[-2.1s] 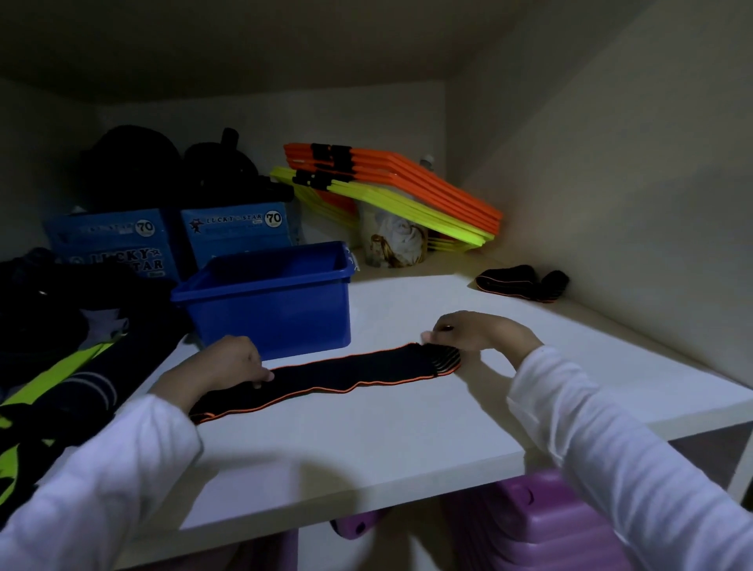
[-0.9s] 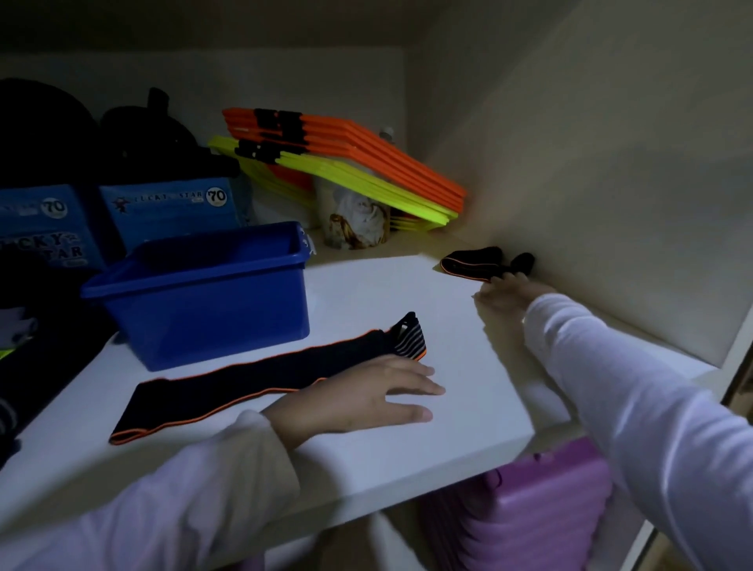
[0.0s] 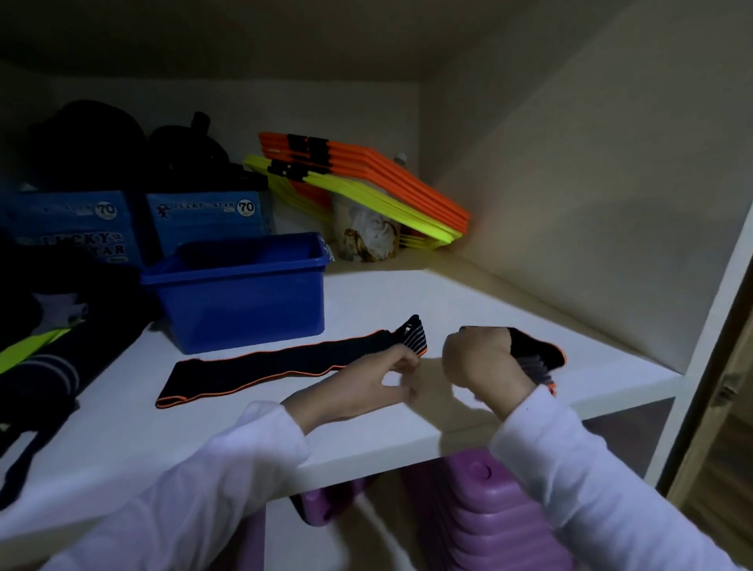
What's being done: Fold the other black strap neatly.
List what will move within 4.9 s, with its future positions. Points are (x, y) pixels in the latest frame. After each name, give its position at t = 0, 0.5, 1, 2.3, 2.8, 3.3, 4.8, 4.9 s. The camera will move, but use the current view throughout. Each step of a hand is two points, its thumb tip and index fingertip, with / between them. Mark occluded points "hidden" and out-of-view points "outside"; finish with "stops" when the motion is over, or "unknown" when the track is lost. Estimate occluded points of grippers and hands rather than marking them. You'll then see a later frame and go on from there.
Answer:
black strap with orange edges: (525, 351) (354, 420) (339, 432) (332, 405) (339, 402) (338, 396) (443, 364) (456, 356)
left hand: (410, 388)/(417, 369) (317, 363)/(340, 359) (321, 417)/(330, 405) (300, 409)/(308, 382) (291, 415)/(297, 387) (239, 424)/(247, 397) (412, 393)/(405, 384) (441, 394)/(425, 405)
right hand: (451, 351)/(449, 348) (321, 390)/(319, 402) (325, 412)/(325, 403) (369, 423)/(364, 382) (418, 367)/(398, 352) (456, 364)/(458, 340) (462, 345)/(476, 345) (466, 343)/(472, 342)

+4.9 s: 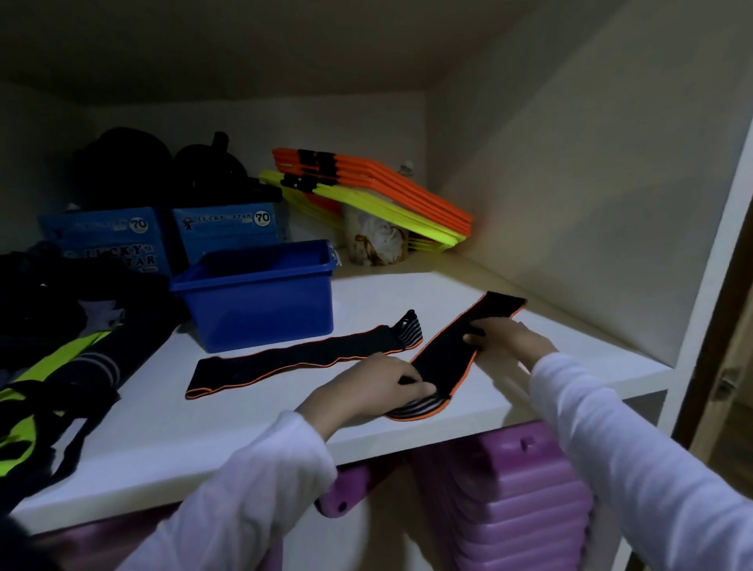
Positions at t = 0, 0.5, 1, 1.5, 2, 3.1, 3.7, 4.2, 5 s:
black strap with orange edges: (453, 352) (496, 342) (544, 358) (533, 347) (526, 343) (325, 394) (321, 389) (308, 394) (318, 345)
left hand: (434, 386)/(422, 396) (552, 421)/(516, 390) (521, 334)/(534, 342) (509, 336)/(506, 324) (533, 363)/(529, 351) (269, 404)/(279, 417) (216, 403)/(210, 392) (181, 410)/(150, 402) (223, 362)/(200, 357)
right hand: (465, 340)/(472, 340) (510, 336)/(502, 330) (575, 366)/(547, 352) (579, 360)/(551, 349) (578, 346)/(580, 344) (384, 364)/(356, 368) (424, 360)/(449, 356) (430, 371)/(440, 370) (427, 312)/(430, 314)

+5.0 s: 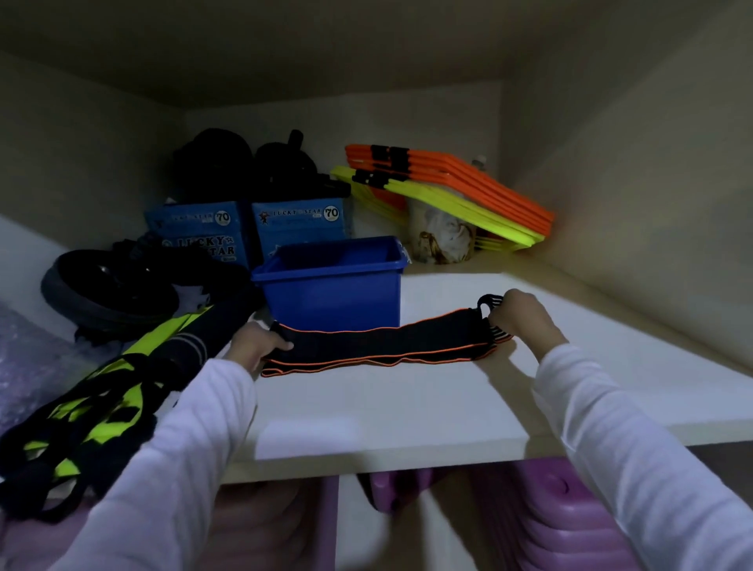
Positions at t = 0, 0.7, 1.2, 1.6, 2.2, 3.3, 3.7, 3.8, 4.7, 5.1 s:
black strap with orange edges: (386, 341) (381, 344) (383, 344) (458, 348) (500, 342) (504, 342) (505, 344) (504, 342) (508, 334) (508, 345)
black strap with orange edges: (386, 358) (386, 358) (383, 359) (464, 364) (510, 352) (510, 353) (510, 360) (508, 359) (515, 349) (519, 361)
left hand: (295, 350)/(274, 343) (289, 350)/(278, 349) (306, 364)/(292, 362) (404, 366)/(366, 378) (478, 382)/(480, 373) (484, 411)/(489, 378) (479, 399)/(487, 385) (478, 390)/(475, 401) (493, 373)/(511, 352) (483, 402)/(505, 376)
right hand: (502, 316)/(507, 318) (433, 336)/(423, 326) (444, 347)/(452, 344) (508, 332)/(510, 333) (512, 366)/(514, 369) (517, 394)/(508, 383) (513, 401)/(505, 375) (516, 393)/(507, 362) (531, 381)/(515, 367) (517, 406)/(507, 387)

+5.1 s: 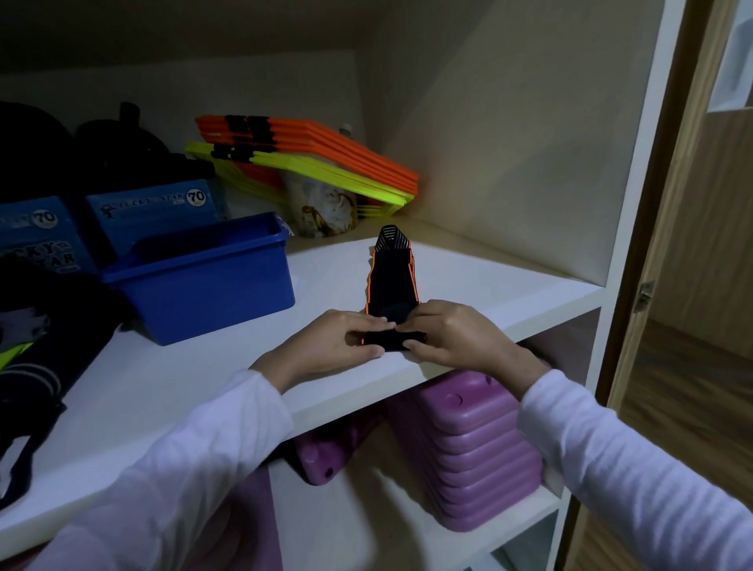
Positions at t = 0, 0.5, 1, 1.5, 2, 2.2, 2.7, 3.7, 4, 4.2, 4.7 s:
left hand: (379, 346)/(395, 320) (384, 320)/(390, 302) (400, 351)/(398, 305) (381, 344)/(383, 296) (377, 339)/(385, 318) (374, 340)/(381, 319) (375, 321)/(371, 326) (373, 298)/(362, 307) (370, 299)/(357, 311) (368, 297)/(356, 308) (369, 302)/(373, 292)
right hand: (406, 340)/(397, 328) (398, 328)/(394, 308) (408, 337)/(398, 317) (412, 337)/(400, 318) (408, 338)/(393, 319) (404, 338)/(390, 317) (403, 319)/(408, 318) (402, 294)/(417, 306) (402, 298)/(414, 314) (401, 293)/(413, 311) (400, 301)/(381, 295)

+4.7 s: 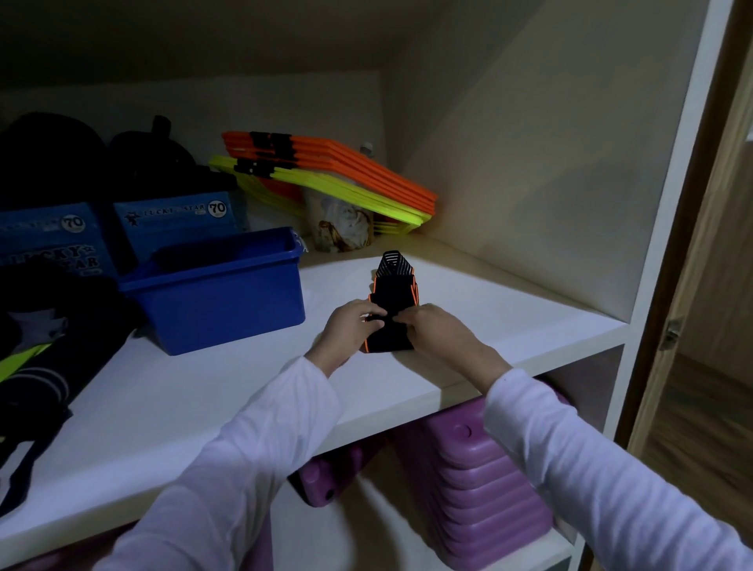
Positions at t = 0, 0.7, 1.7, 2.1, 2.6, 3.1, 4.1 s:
black strap with orange edges: (393, 306) (394, 310) (403, 326) (403, 329) (403, 332) (398, 323) (393, 314)
black strap with orange edges: (393, 308) (394, 313) (403, 328) (403, 331) (403, 335) (398, 325) (393, 316)
left hand: (379, 324)/(384, 314) (386, 349)/(396, 330) (409, 289)/(407, 317) (397, 328)/(395, 319) (399, 309)/(385, 297) (382, 300)/(385, 295) (384, 330)/(382, 333)
right hand: (411, 326)/(391, 318) (407, 348)/(403, 334) (430, 349)/(416, 331) (428, 349)/(413, 330) (430, 347)/(415, 331) (426, 345)/(419, 337) (408, 319)/(416, 327)

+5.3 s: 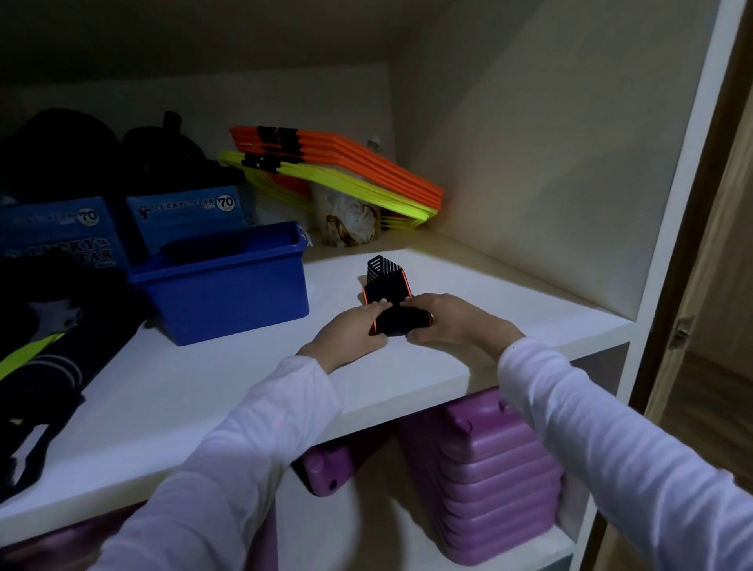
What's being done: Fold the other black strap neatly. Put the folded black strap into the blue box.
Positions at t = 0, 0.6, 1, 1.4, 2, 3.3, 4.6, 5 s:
black strap with orange edges: (395, 307) (397, 321) (397, 321) (397, 320) (378, 311) (264, 253) hidden hidden
black strap with orange edges: (395, 310) (397, 322) (397, 322) (397, 321) (378, 313) (264, 253) hidden hidden
left hand: (383, 331)/(389, 299) (377, 315)/(385, 319) (376, 320)/(374, 319) (385, 311)/(385, 309) (363, 312)/(363, 284) (151, 255)/(134, 255) (152, 257)/(124, 258) (142, 256)/(146, 271)
right hand: (409, 336)/(400, 304) (407, 306)/(423, 325) (405, 308)/(430, 325) (406, 308)/(426, 323) (389, 306)/(372, 294) (266, 255)/(273, 257) (271, 254)/(274, 250) (267, 262)/(274, 268)

